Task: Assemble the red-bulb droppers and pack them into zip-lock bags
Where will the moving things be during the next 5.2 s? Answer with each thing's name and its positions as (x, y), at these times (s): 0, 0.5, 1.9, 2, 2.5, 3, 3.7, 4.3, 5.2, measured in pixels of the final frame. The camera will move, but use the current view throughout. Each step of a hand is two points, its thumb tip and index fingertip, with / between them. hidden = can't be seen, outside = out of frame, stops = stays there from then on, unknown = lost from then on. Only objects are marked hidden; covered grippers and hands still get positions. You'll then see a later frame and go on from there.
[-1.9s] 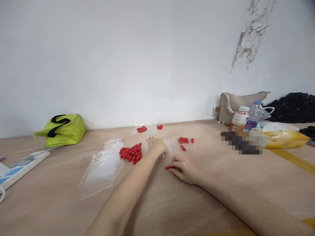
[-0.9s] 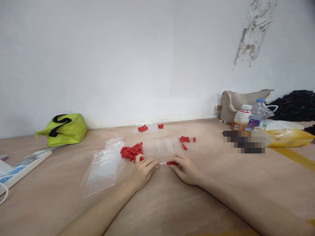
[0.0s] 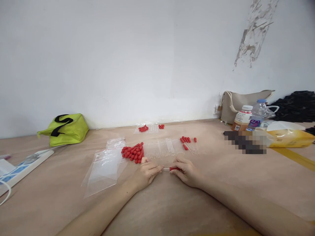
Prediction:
red rubber bulb: (173, 168) (173, 170) (184, 138) (183, 139) (183, 139) (183, 139) hidden hidden hidden
clear glass dropper tube: (164, 169) (165, 171) (189, 145) (189, 146) hidden hidden hidden hidden hidden
red rubber bulb: (186, 147) (186, 147) (186, 147) (186, 147) (184, 146) (160, 157) (155, 165) (154, 164) (155, 162)
clear glass dropper tube: hidden hidden hidden hidden hidden hidden hidden (172, 143) (166, 162)
left hand: (160, 170)/(165, 169) (162, 172)/(167, 171) (160, 169)/(163, 171) (160, 170)/(162, 172) (160, 170)/(159, 172) (160, 157)/(166, 157) (159, 166)/(158, 167) (157, 165)/(157, 166) (159, 164)/(161, 163)
right hand: (173, 171)/(170, 171) (171, 172)/(170, 173) (185, 135)/(187, 134) (184, 138)/(186, 139) (185, 146)/(188, 148) (163, 159)/(163, 163) (170, 144)/(174, 146) (172, 140)/(175, 144) (170, 164)/(171, 165)

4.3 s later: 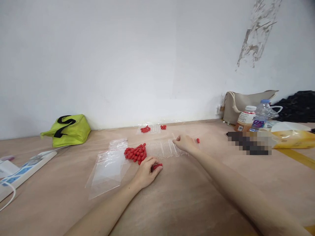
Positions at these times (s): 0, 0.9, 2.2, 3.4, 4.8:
clear glass dropper tube: (175, 144) (169, 163) (169, 170) hidden hidden
left hand: (161, 166)/(161, 167) (162, 166)/(165, 164) (164, 172)/(165, 173) (160, 168)/(162, 168) (145, 142)/(141, 142)
right hand: (175, 141)/(178, 145) (173, 165)/(174, 166) (170, 169)/(174, 173) (200, 142)/(202, 141) (174, 144)/(177, 145)

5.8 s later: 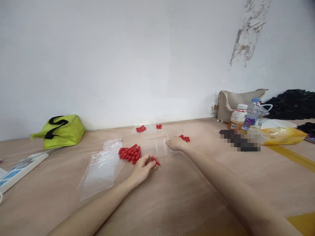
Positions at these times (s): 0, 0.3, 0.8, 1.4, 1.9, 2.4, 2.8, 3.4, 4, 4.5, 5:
red rubber bulb: (156, 162) (156, 165) (154, 163) (157, 169) (156, 166) (156, 168) (159, 152) (188, 139) hidden hidden hidden
clear glass dropper tube: (168, 144) (169, 153) (165, 160) (165, 166) (164, 165) (164, 167) (168, 156) (192, 145) hidden hidden hidden
left hand: (156, 160)/(157, 160) (158, 167)/(156, 162) (156, 164)/(158, 164) (159, 169)/(162, 171) (159, 167)/(160, 170) (159, 168)/(160, 170) (154, 165)/(155, 154) (155, 168)/(158, 168) (155, 167)/(157, 168) (155, 168)/(157, 168) (136, 144)/(135, 146)
right hand: (168, 143)/(170, 145) (173, 156)/(170, 154) (172, 162)/(167, 163) (170, 165)/(165, 166) (168, 164)/(170, 169) (167, 165)/(169, 170) (172, 156)/(173, 159) (188, 142)/(189, 144) (181, 145)/(184, 150) (180, 146)/(181, 146) (175, 152)/(176, 154)

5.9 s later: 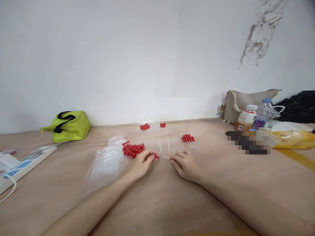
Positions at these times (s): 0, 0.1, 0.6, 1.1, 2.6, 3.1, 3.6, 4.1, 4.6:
red rubber bulb: (156, 156) (156, 161) (158, 159) (158, 163) (163, 154) (182, 138) stops
clear glass dropper tube: (167, 157) (168, 157) (167, 160) (166, 163) (171, 159) (186, 146) (185, 145) hidden hidden
left hand: (154, 154)/(157, 154) (159, 163)/(159, 162) (159, 160)/(160, 159) (161, 163)/(163, 165) (157, 164)/(160, 156) (160, 166)/(162, 168) stops
right hand: (174, 161)/(170, 160) (174, 161)/(170, 160) (173, 164)/(169, 163) (173, 164)/(169, 165) (174, 159)/(174, 163) (185, 142)/(184, 142) (184, 145)/(185, 147) (185, 146)/(186, 147) (186, 149)/(183, 147)

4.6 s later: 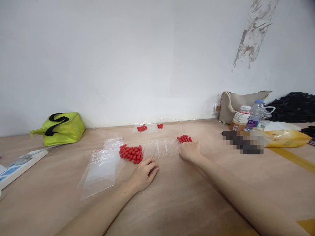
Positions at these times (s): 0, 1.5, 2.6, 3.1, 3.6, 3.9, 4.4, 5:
red rubber bulb: hidden (148, 151) (156, 166) (156, 168) (155, 171) (155, 172) (157, 165) (181, 138)
clear glass dropper tube: hidden (167, 155) (165, 165) (165, 167) (164, 169) (163, 170) (166, 165) hidden
left hand: (158, 168)/(159, 170) (146, 151)/(145, 153) (157, 166)/(161, 168) (159, 168)/(160, 171) (160, 171)/(158, 174) (160, 171)/(158, 175) (158, 167)/(159, 159) (158, 169)/(160, 170)
right hand: (183, 150)/(181, 149) (171, 158)/(166, 156) (169, 164)/(166, 167) (169, 166)/(166, 168) (168, 169)/(169, 173) (165, 169)/(167, 174) (168, 164)/(169, 167) (183, 141)/(184, 140)

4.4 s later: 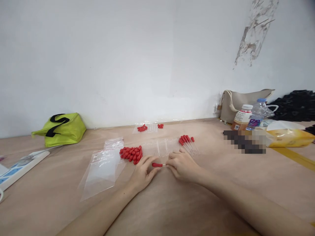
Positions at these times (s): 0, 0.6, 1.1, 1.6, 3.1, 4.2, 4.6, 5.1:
red rubber bulb: (157, 165) (182, 138) (181, 138) (180, 138) hidden hidden hidden hidden
red rubber bulb: hidden hidden hidden hidden (139, 138) (154, 160) (155, 162) (156, 168)
left hand: (158, 167)/(159, 159) (158, 169)/(161, 170) (159, 169)/(161, 172) (160, 170)/(162, 172) (146, 137)/(142, 139) (153, 161)/(158, 160) (157, 164)/(159, 164) (158, 168)/(160, 171)
right hand: (169, 164)/(170, 167) (184, 141)/(184, 140) (182, 141)/(185, 143) (180, 143)/(182, 146) (170, 168)/(172, 164) (171, 162)/(167, 164) (170, 164)/(166, 166) (170, 166)/(167, 169)

